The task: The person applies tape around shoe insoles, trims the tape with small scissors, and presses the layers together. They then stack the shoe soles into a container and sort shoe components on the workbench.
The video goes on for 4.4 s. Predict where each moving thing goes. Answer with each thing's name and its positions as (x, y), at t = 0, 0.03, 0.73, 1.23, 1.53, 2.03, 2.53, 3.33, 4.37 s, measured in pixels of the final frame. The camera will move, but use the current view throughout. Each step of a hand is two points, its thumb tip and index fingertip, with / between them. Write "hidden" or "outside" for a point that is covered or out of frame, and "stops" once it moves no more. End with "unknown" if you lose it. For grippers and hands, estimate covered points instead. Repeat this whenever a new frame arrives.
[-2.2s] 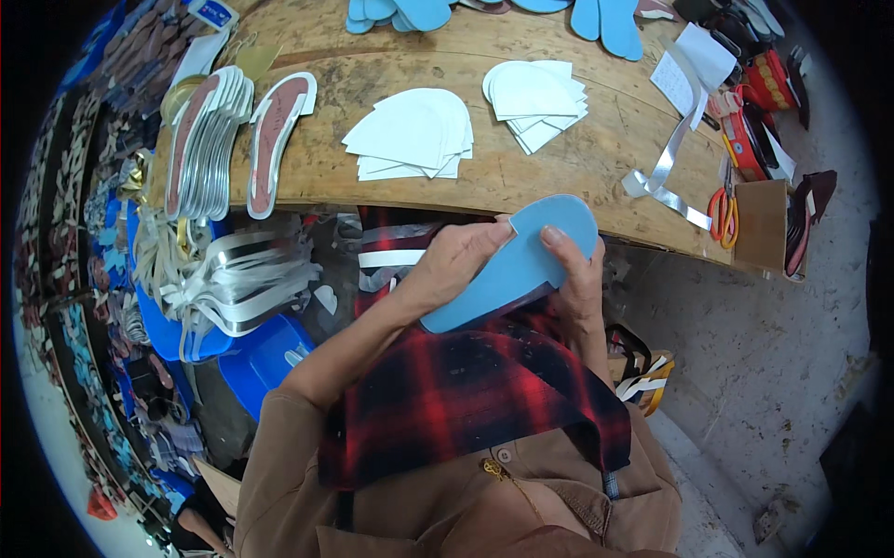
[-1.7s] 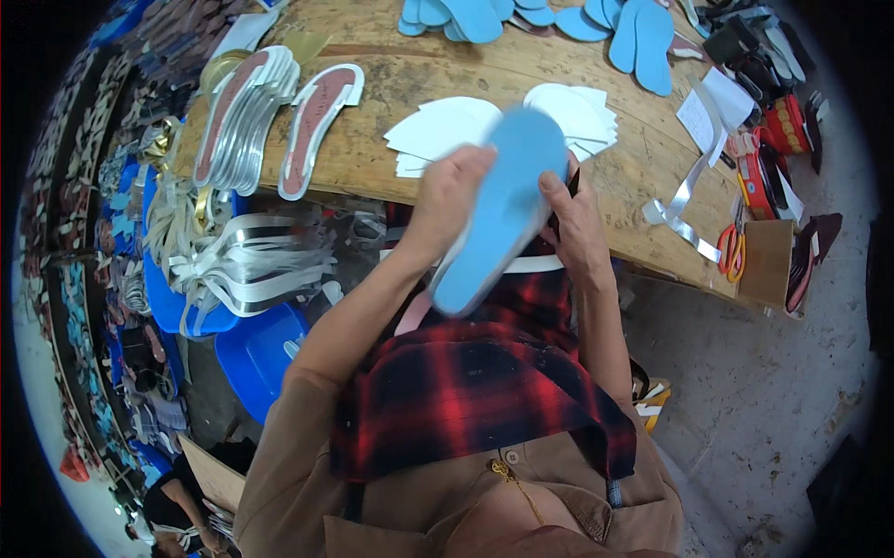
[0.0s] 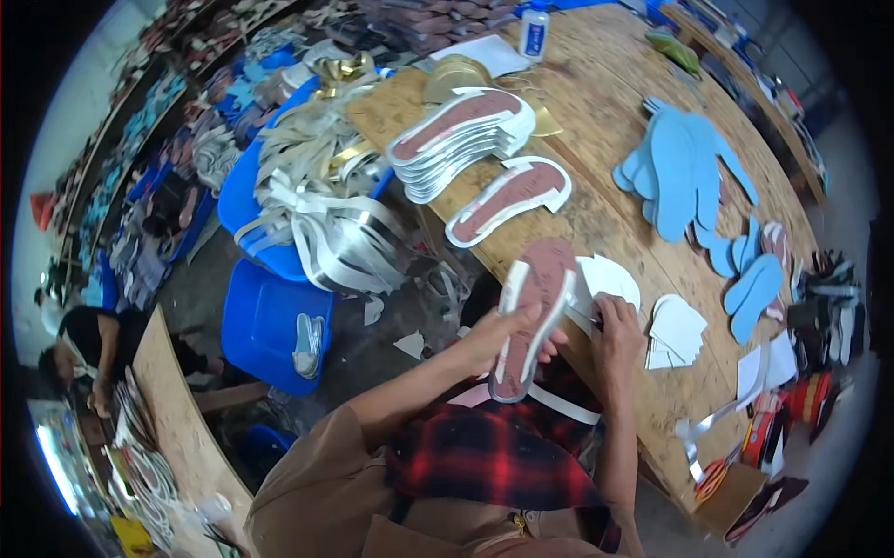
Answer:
blue and maroon insole: (532, 318) (536, 321) (567, 334) (584, 382) (581, 381) (569, 381) (543, 310) (507, 188) (507, 188)
blue and maroon insole: (673, 174) (673, 174) (673, 174) (673, 174) (673, 174) (673, 174) (673, 174) (673, 174) (685, 270)
white toe cover piece: (609, 286) (608, 285) (626, 340) (624, 345) (619, 343) (604, 343) (572, 283) (549, 171) (549, 171)
silver tape strip: (691, 432) (691, 432) (691, 432) (691, 432) (691, 432) (691, 432) (696, 411) (727, 472) (726, 421)
small black scissors: hidden hidden (656, 382) (648, 392) (647, 394) (637, 389) hidden hidden hidden
left hand: (536, 305)/(554, 320) (540, 309)/(559, 321) (562, 306)/(585, 336) (583, 386)/(590, 391) (580, 380)/(586, 388) (577, 376)/(581, 356) (525, 360)/(518, 300) (629, 210)/(610, 152) (715, 238)/(716, 233)
right hand: (599, 315)/(601, 303) (603, 315)/(603, 304) (653, 363)/(642, 358) (648, 375)/(632, 365) (647, 376)/(631, 366) (629, 370)/(619, 363) (688, 445)/(674, 443) (739, 501)/(743, 493) (690, 441)/(687, 439)

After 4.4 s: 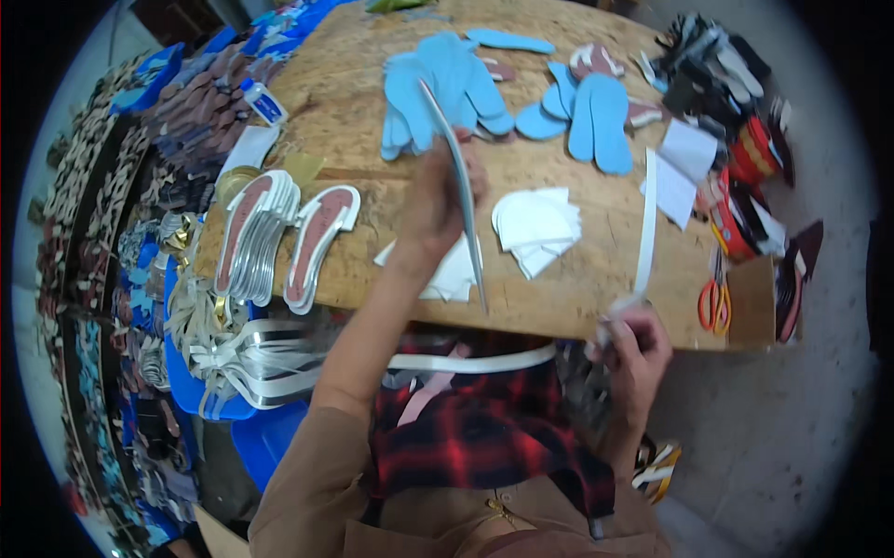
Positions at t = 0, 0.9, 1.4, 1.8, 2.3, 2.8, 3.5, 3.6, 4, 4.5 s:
blue and maroon insole: (460, 188) (502, 302) (559, 333) (536, 346) (429, 325) (504, 331) (523, 357) (524, 364) (512, 379) (518, 389)
silver tape strip: (641, 272) (573, 263) (609, 264) (617, 315) (589, 287) (576, 302) (575, 305) (577, 304) (595, 310) (585, 299)
small black scissors: hidden hidden hidden hidden hidden hidden (556, 385) (557, 370) (609, 339) (604, 331)
left hand: (449, 142)/(461, 132) (507, 274)/(500, 264) (536, 336)/(566, 277) (485, 375)/(508, 326) (404, 364)/(412, 322) (502, 342)/(516, 352) (518, 396)/(525, 356) (534, 393)/(535, 360) (511, 412)/(526, 363) (535, 362)/(526, 378)
right hand: (615, 321)/(612, 321) (540, 298)/(537, 305) (583, 276)/(579, 282) (696, 291)/(690, 279) (722, 301)/(722, 270) (550, 340)/(528, 348) (577, 343)/(555, 349) (565, 340)/(549, 342) (589, 324)/(570, 329) (599, 322)/(579, 339)

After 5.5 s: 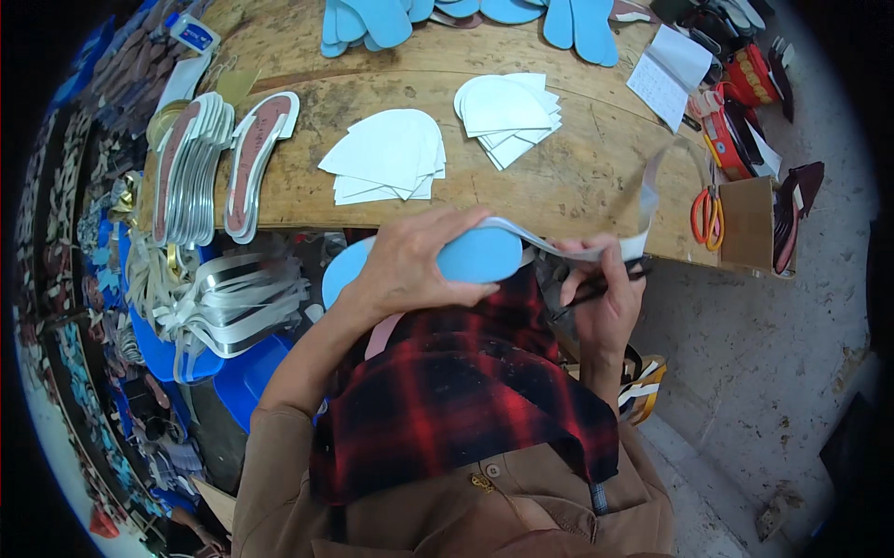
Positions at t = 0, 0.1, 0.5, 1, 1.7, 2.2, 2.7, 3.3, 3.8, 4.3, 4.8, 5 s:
blue and maroon insole: (423, 265) (433, 246) (494, 214) (524, 244) (589, 265) (543, 253) (560, 268) (504, 230) (500, 262) (478, 245) (474, 290) (467, 289)
silver tape strip: (615, 248) (613, 263) (607, 199) (610, 218) (604, 195) (617, 184) (633, 192) (621, 185) (598, 182) (575, 168) stops
small black scissors: (603, 285) (602, 295) (591, 224) (597, 253) hidden hidden (648, 244) (542, 251) (564, 249) (585, 247) (551, 227) (532, 210)
left hand: (489, 292)/(494, 217) (491, 267)/(492, 194) (553, 185)/(529, 127) (529, 136)/(525, 129) (536, 231)/(535, 240) (538, 310)/(545, 212) (546, 340)/(561, 233) (490, 305)/(508, 220) (473, 334)/(502, 220) (481, 307)/(481, 205) (452, 296)/(452, 312) (454, 264)/(464, 261)
right hand: (611, 245)/(584, 242) (609, 264)/(585, 255) (574, 185)/(563, 165) (572, 222)/(552, 206) (571, 315)/(576, 209) (547, 300)/(579, 207) (618, 214)/(608, 218) (556, 220)/(521, 234) (550, 231)/(529, 218) (588, 230)/(567, 203) (513, 231)/(516, 217) (509, 219)/(501, 208)

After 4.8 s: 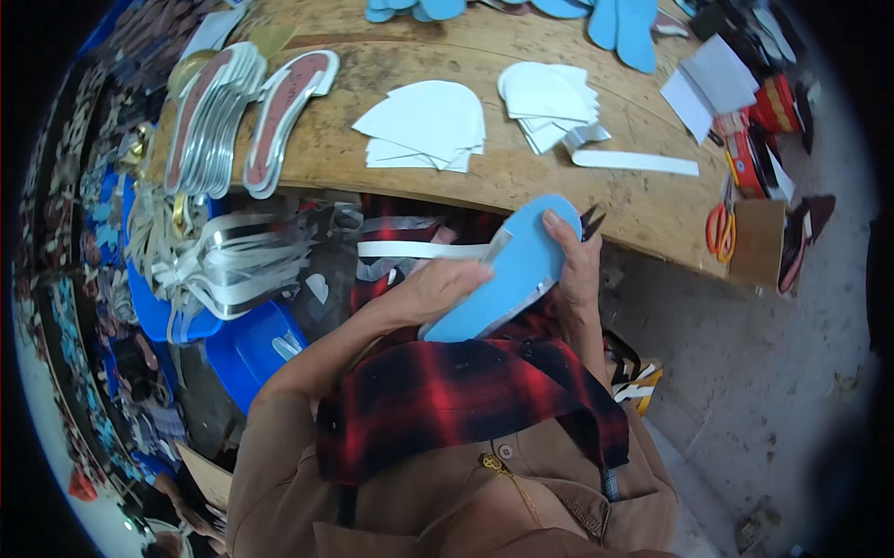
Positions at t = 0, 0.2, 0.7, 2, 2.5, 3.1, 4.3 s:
blue and maroon insole: (507, 273) (501, 271) (461, 156) (404, 157) (378, 225) (389, 236) (467, 232)
white toe cover piece: (422, 119) (422, 119) (422, 119) (422, 119) (430, 123) (434, 126) (486, 173)
small black scissors: (590, 225) (575, 205) (530, 154) hidden (446, 155) (454, 132) (559, 198)
left hand: (486, 277)/(480, 293) (495, 245)/(501, 244) (418, 110)/(429, 117) (417, 201)/(448, 187) (355, 195)/(397, 189) (385, 220)/(415, 206) (467, 240)/(487, 242)
right hand: (555, 222)/(556, 210) (550, 211)/(540, 199) (498, 140)/(491, 147) (459, 207)/(453, 228) (455, 156)/(441, 140) (459, 132)/(459, 121) (546, 178)/(526, 194)

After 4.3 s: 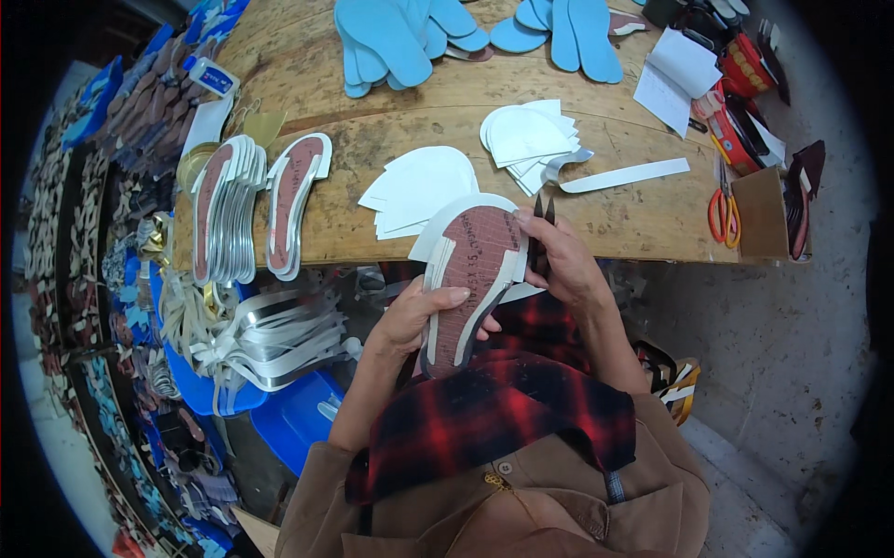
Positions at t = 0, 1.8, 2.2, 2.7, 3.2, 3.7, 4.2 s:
blue and maroon insole: (465, 283) (296, 177) (286, 204) stops
blue and maroon insole: (387, 38) (387, 38) (387, 38) (399, 32) (491, 200) (489, 212) (566, 234)
white toe cover piece: (471, 223) (308, 141) (302, 154) stops
silver tape strip: (603, 179) (618, 180) (672, 177) (654, 188) (519, 246) (522, 252) (574, 355)
small black scissors: (541, 230) (618, 156) (741, 234) (657, 226) (571, 220) (570, 219) (619, 191)
left hand: (466, 291)/(487, 286) (323, 232)/(276, 207) (349, 40)/(313, 51) outside/(383, 0) (462, 169)/(495, 172) (464, 177)/(480, 177) (534, 242)/(579, 162)
right hand: (524, 215)/(510, 235) (596, 156)/(600, 164) (737, 206)/(739, 204) (653, 215)/(648, 209) (531, 217)/(530, 226) (527, 215)/(529, 227) (593, 188)/(588, 204)

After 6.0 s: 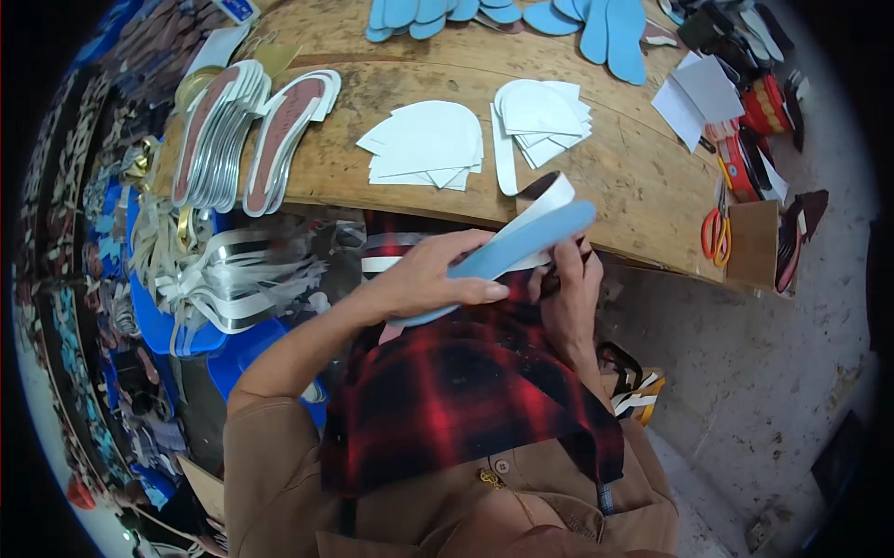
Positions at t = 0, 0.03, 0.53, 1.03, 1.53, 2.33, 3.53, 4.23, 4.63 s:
blue and maroon insole: (496, 258) (492, 265) (478, 275) (487, 293) (448, 272) (524, 219) (586, 247) (573, 290) (578, 233)
silver tape strip: (548, 188) (543, 184) (562, 189) (557, 176) (560, 144) (594, 101) (618, 186) (630, 228) (592, 226)
small black scissors: (559, 268) (562, 261) (588, 224) (590, 209) (592, 180) (600, 151) hidden (649, 248) hidden
left hand: (499, 303)/(500, 246) (503, 302)/(502, 249) (490, 315)/(490, 249) (458, 290)/(458, 307) (495, 320)/(505, 227) (557, 111)/(532, 99) (552, 216)/(544, 228) (554, 360)/(574, 257) (576, 285)/(584, 235)
right hand: (579, 236)/(545, 227) (566, 230)/(539, 225) (567, 201)/(536, 211) (585, 197)/(562, 218) (575, 142)/(540, 155) (589, 122)/(570, 110) (667, 304)/(614, 182) (635, 225)/(619, 234) (614, 231)/(591, 232)

